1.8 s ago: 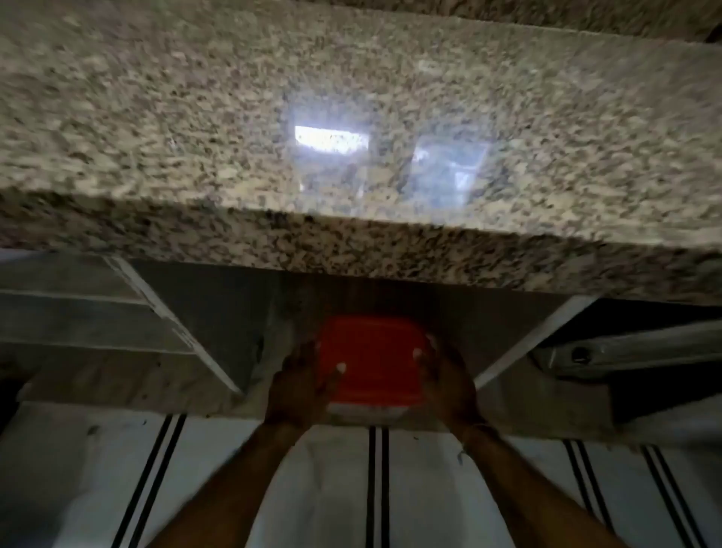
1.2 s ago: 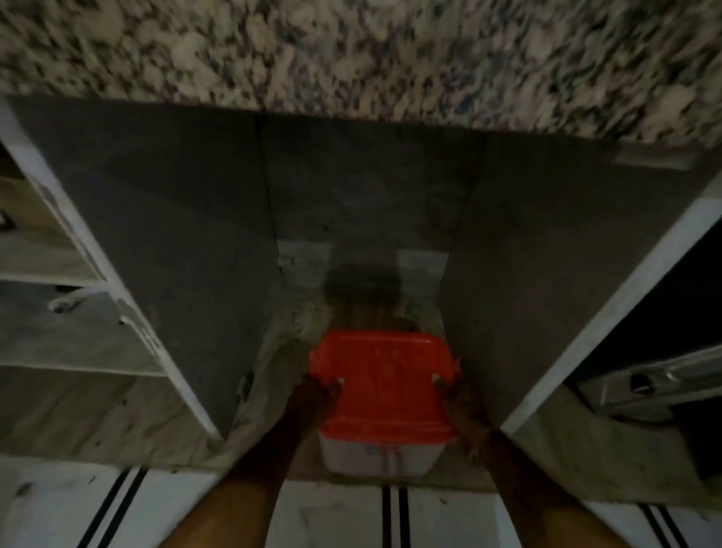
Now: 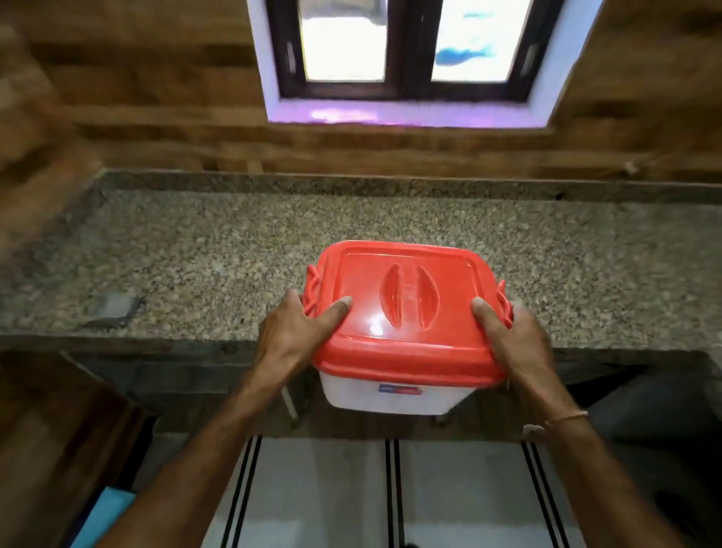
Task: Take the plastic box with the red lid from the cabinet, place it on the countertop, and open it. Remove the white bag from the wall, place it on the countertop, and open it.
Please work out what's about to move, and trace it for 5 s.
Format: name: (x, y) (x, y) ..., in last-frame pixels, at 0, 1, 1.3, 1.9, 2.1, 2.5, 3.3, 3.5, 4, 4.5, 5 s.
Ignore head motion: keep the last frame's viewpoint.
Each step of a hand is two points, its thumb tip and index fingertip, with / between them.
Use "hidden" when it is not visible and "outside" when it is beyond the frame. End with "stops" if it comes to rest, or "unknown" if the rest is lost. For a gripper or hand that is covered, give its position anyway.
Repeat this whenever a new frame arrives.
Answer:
translucent plastic box: (397, 390) (435, 238) (427, 249) (412, 225) stops
red plastic lid: (408, 307) (423, 207) (416, 218) (418, 209) (418, 209) (440, 181) (532, 271) (520, 286) (522, 278) stops
left hand: (347, 297)/(311, 299) (383, 167)/(385, 204) (357, 189)/(366, 217) (385, 165)/(358, 176) (383, 166)/(356, 175) (408, 134)/(375, 137) (529, 243)/(501, 237) (515, 266)/(484, 263) (551, 214)/(524, 191) (363, 148)/(331, 124) (88, 59)/(32, 24)
right hand: (476, 297)/(486, 309) (487, 174)/(487, 198) (493, 196)/(482, 211) (482, 170)/(477, 178) (482, 168)/(482, 177) (500, 150)/(501, 161) (574, 254)/(590, 251) (562, 272)/(579, 258) (569, 212)/(584, 200) (405, 121)/(404, 114) (170, 18)/(170, 7)

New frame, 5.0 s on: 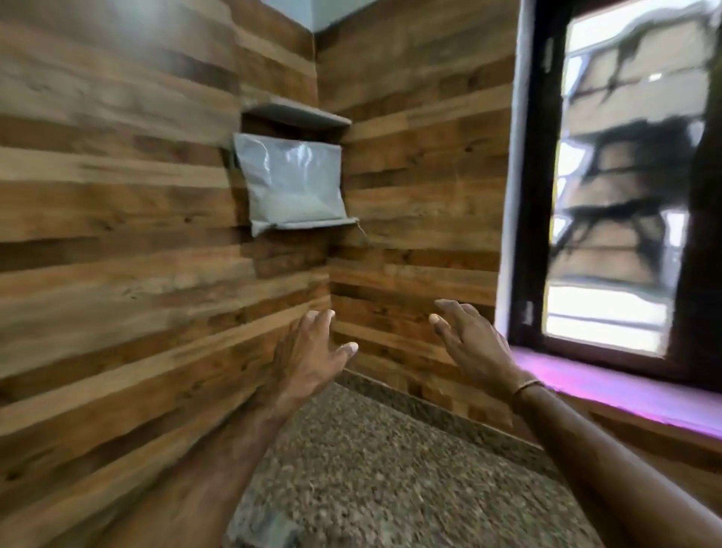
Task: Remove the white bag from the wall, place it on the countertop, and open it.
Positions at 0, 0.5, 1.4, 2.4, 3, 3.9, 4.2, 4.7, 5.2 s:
white plastic zip bag: (293, 183) (293, 183) (295, 198) (389, 244) (462, 483) outside outside outside outside
left hand: (357, 341)/(334, 310) (282, 198)/(266, 180) (280, 147)/(264, 144) (369, 175)/(346, 186) (447, 413)/(413, 411) (352, 515)/(344, 516) (355, 496)/(357, 490) (363, 539)/(349, 542) (471, 520)/(443, 508)
right hand: (434, 317)/(436, 301) (345, 195)/(352, 190) (308, 150)/(307, 139) (418, 169)/(433, 181) (519, 413)/(527, 419) (381, 520)/(386, 507) (338, 515)/(350, 526) (377, 506)/(386, 525) (470, 484)/(483, 510)

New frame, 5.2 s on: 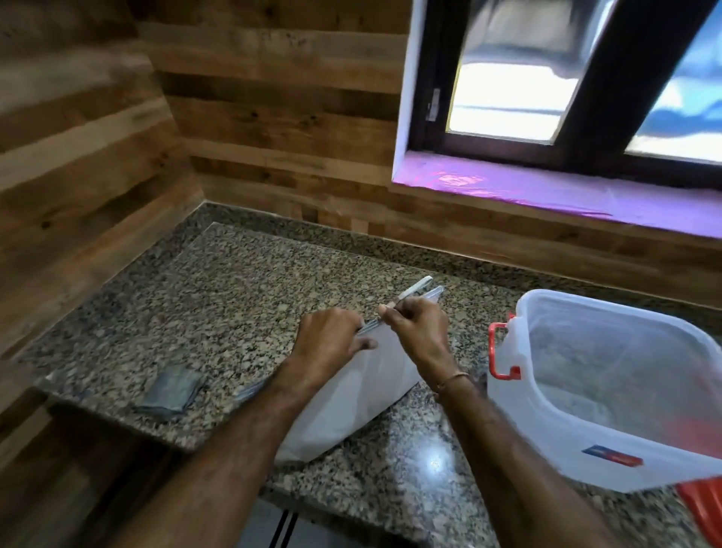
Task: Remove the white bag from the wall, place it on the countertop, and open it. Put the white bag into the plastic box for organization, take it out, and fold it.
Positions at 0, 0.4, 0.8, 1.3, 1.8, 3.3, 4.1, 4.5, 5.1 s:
white plastic zip bag: (355, 390) (368, 374) (354, 374) (342, 375) (331, 372) (336, 402) (333, 386) (418, 263) (628, 327)
left hand: (381, 339)/(353, 335) (362, 342)/(347, 340) (272, 398)/(260, 383) (252, 388)/(248, 389) (235, 365)/(241, 370) (268, 414)/(278, 393) (269, 378)/(276, 372) (352, 242)/(355, 235) (570, 320)/(573, 302)
right hand: (378, 307)/(392, 327) (441, 275)/(439, 289) (425, 301)/(425, 306) (421, 332)/(419, 333) (420, 343)/(419, 355) (396, 385)/(415, 391) (394, 362)/(404, 370) (509, 229)/(510, 235) outside/(686, 305)

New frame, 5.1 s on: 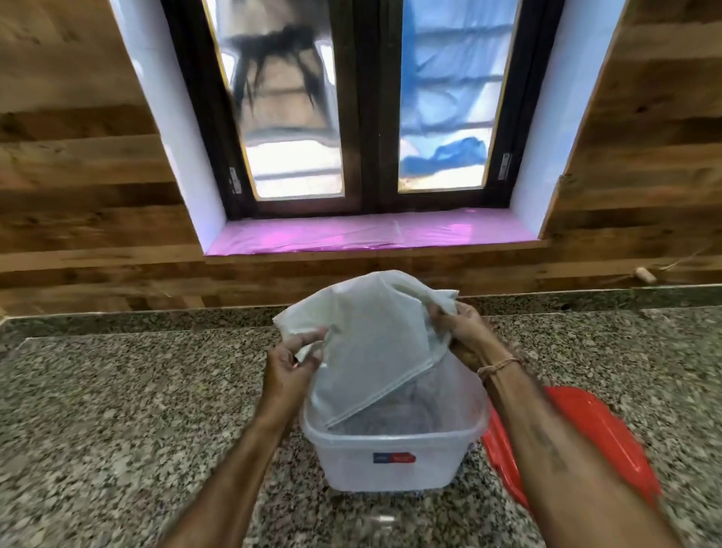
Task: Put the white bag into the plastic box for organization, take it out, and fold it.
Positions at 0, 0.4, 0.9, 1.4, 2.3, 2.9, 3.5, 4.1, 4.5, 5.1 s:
white plastic zip bag: (372, 341) (369, 348) (376, 352) (386, 348) (391, 344) (397, 357) (401, 345) (402, 344) (398, 346) (404, 359)
left hand: (325, 350)/(326, 333) (300, 348)/(282, 340) (308, 319)/(303, 321) (317, 316)/(308, 308) (312, 325)/(303, 319) (424, 296)/(413, 285) (383, 274)/(389, 282) (430, 256)/(425, 264) (411, 277)/(403, 287) (437, 286)/(422, 288)
right hand: (421, 307)/(418, 309) (433, 300)/(417, 305) (436, 299)/(446, 295) (452, 283)/(457, 268) (465, 292)/(477, 288) (453, 286)/(456, 285) (465, 334)/(473, 344) (459, 327)/(475, 339) (459, 324)/(465, 313) (454, 305)/(465, 316)

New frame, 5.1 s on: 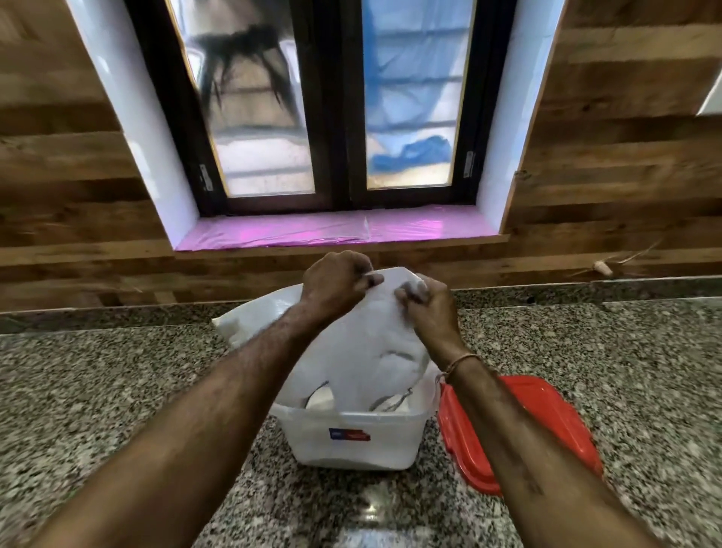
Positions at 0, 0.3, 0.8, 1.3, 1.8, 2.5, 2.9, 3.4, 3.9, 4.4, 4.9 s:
white plastic zip bag: (350, 345) (346, 343) (353, 338) (355, 316) (352, 325) (357, 326) (354, 340) (353, 336) (366, 335) (355, 346) (346, 347)
left hand: (381, 275)/(368, 278) (353, 290)/(346, 285) (341, 285)/(331, 284) (310, 332)/(312, 315) (297, 348)/(290, 332) (307, 311)/(293, 291) (306, 320)/(293, 299) (310, 338)/(307, 320) (315, 341)/(307, 308) (326, 311)/(321, 290) (337, 293)/(334, 305)
right hand: (397, 293)/(407, 303) (380, 304)/(388, 272) (345, 296)/(349, 289) (376, 278)/(386, 287) (368, 273)/(374, 279) (376, 287)/(382, 287) (371, 297)/(364, 296) (375, 284)/(369, 286) (386, 282)/(380, 281) (382, 302)/(380, 306) (373, 315)/(376, 290)

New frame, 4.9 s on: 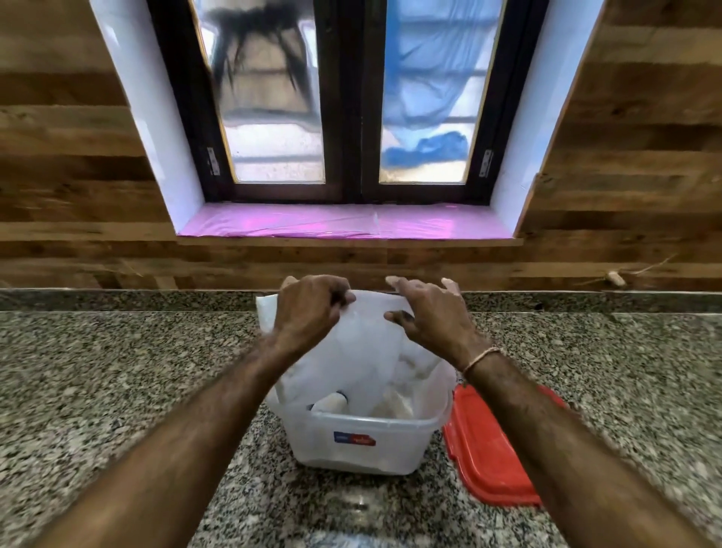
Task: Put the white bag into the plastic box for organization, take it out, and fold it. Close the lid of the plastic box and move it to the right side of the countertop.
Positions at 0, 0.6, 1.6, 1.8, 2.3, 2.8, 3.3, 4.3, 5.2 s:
red plastic lid: (496, 446) (496, 446) (496, 446) (496, 446) (496, 446) (496, 446) (496, 446) (496, 446) (512, 438)
white plastic zip bag: (355, 348) (363, 347) (358, 300) (351, 289) (235, 251) (141, 366) (160, 398) (160, 406) (160, 406)
left hand: (349, 290)/(346, 303) (303, 323)/(297, 315) (292, 307)/(294, 304) (290, 298)/(288, 296) (137, 252)/(143, 253) (44, 376)/(46, 375) (62, 429)/(59, 416) (177, 333)/(152, 298) (494, 378)/(450, 321)
right hand: (384, 315)/(388, 289) (395, 291)/(399, 294) (410, 332)/(407, 317) (415, 302)/(412, 298) (290, 241)/(290, 241) (199, 353)/(197, 351) (224, 380)/(225, 382) (206, 312)/(227, 288) (535, 432)/(572, 422)

